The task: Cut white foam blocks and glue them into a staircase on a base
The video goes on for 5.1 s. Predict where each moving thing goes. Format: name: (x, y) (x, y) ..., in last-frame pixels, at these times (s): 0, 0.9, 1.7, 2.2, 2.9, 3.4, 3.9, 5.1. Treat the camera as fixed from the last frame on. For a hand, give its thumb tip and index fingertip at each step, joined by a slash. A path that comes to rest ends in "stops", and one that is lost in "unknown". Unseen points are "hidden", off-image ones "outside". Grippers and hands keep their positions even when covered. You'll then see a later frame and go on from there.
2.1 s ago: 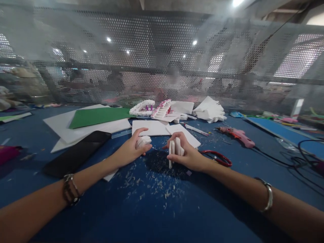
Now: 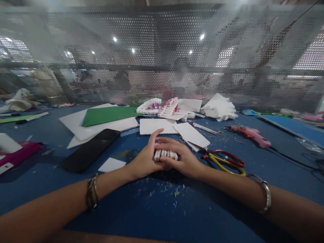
stack of white foam blocks: (165, 155) (119, 111) (148, 142) (156, 148) (156, 149) (152, 142) (141, 134) (140, 134)
small white foam square: (112, 165) (112, 165) (165, 143) hidden hidden hidden hidden hidden
left hand: (172, 164)/(162, 130) (133, 110)/(125, 94) (157, 147)/(156, 134) (164, 159)/(163, 140) (162, 158)/(163, 143) (159, 151)/(160, 138) (143, 142)/(148, 131) (142, 139)/(145, 130)
right hand: (160, 159)/(153, 150) (135, 155)/(134, 144) (167, 154)/(163, 135) (164, 161)/(164, 149) (164, 163)/(161, 147) (160, 153)/(150, 137) (157, 128)/(155, 124) unknown

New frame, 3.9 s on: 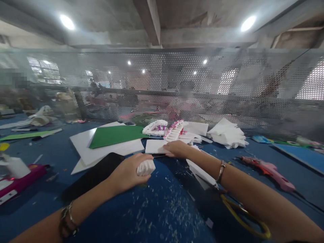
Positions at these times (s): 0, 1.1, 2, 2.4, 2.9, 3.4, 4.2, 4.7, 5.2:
white foam base sheet: (161, 146) hidden (201, 226) (198, 146) (182, 148) (176, 137) (182, 143) (181, 143) (181, 150)
red and yellow scissors: (238, 209) (238, 209) (238, 209) (238, 209) (230, 207) (246, 186) (255, 209) (252, 207) (249, 205)
left hand: (147, 175)/(153, 161) (147, 171)/(150, 159) (157, 179)/(159, 157) (188, 182)/(187, 163) (187, 170)/(187, 180) (181, 157)/(179, 168) (188, 167)/(187, 168) (188, 170)/(188, 177) (191, 174)/(190, 190)

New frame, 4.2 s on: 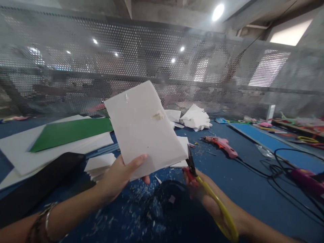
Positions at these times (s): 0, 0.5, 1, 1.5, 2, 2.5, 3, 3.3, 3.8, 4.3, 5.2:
white foam base sheet: (144, 130) (143, 130) (143, 137) (147, 139) (144, 139) (145, 134) (143, 135) (145, 136) (151, 145) (149, 140) (152, 151)
red and yellow scissors: (200, 181) (198, 180) (199, 178) (198, 181) (200, 175) (197, 174) (197, 176) (197, 177) (198, 173) (194, 177) (202, 182)
left hand: (148, 154)/(152, 155) (149, 157)/(151, 164) (153, 160)/(151, 176) (155, 164)/(152, 184) (154, 165)/(152, 189) (152, 161)/(151, 171) (151, 160)/(148, 170) (153, 164)/(150, 176) (156, 168)/(153, 175) (154, 165)/(153, 169) (159, 174)/(157, 188)
right hand: (203, 199)/(177, 176) (200, 197)/(191, 190) (190, 177)/(196, 192) (188, 181)/(190, 189) (185, 168)/(198, 188) (193, 184)/(189, 182) (192, 187)/(185, 182) (195, 187)/(193, 186) (191, 174)/(200, 189) (190, 190)/(183, 180) (188, 173)/(197, 193)

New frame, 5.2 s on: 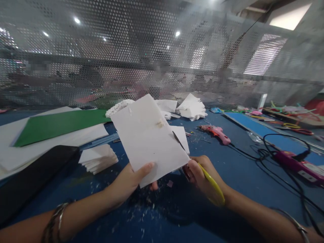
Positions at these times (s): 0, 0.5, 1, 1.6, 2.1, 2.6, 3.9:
white foam base sheet: (149, 140) (148, 137) (150, 142) (149, 141) (148, 138) (154, 146) (156, 145)
red and yellow scissors: (198, 167) (197, 164) (196, 163) (199, 168) (196, 165) (198, 163) (207, 152)
left hand: (157, 161)/(155, 175) (158, 164)/(151, 184) (158, 166)/(150, 183) (161, 170)/(154, 188) (159, 166)/(159, 176) (163, 173)/(163, 183) (162, 176)/(163, 182)
right hand: (185, 159)/(193, 177) (188, 175)/(182, 174) (189, 162)/(190, 175) (186, 160)/(190, 180) (193, 175)/(186, 173) (190, 161)/(188, 177) (203, 153)/(194, 166)

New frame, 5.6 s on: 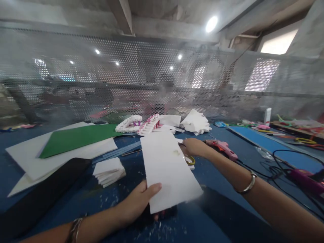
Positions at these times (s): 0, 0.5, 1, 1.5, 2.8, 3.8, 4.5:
white foam base sheet: hidden (181, 151) (179, 215) (176, 228) (175, 193) stops
red and yellow scissors: (187, 156) (189, 149) (190, 141) stops
white and pink model staircase: (150, 126) (150, 126) (150, 126) (150, 126) hidden (156, 150) (161, 151)
right hand: (177, 147)/(176, 143) (199, 144)/(191, 141) (184, 177)/(181, 179) (175, 172)/(168, 167) unknown

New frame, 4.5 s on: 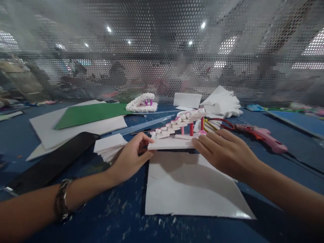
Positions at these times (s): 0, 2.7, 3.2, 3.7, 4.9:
white and pink model staircase: (178, 131) (174, 120) stops
pink hot glue gun: (262, 136) (261, 135) (288, 117) hidden (191, 138)
small white foam block: hidden (125, 141) (164, 168) (157, 165) (146, 140)
left hand: (153, 149)/(152, 145) (130, 149)/(135, 133) (169, 198)/(166, 163) (156, 182)/(161, 156) (148, 145)/(150, 134)
right hand: (198, 143)/(197, 147) (262, 133)/(263, 127) (288, 131)/(286, 133) unknown

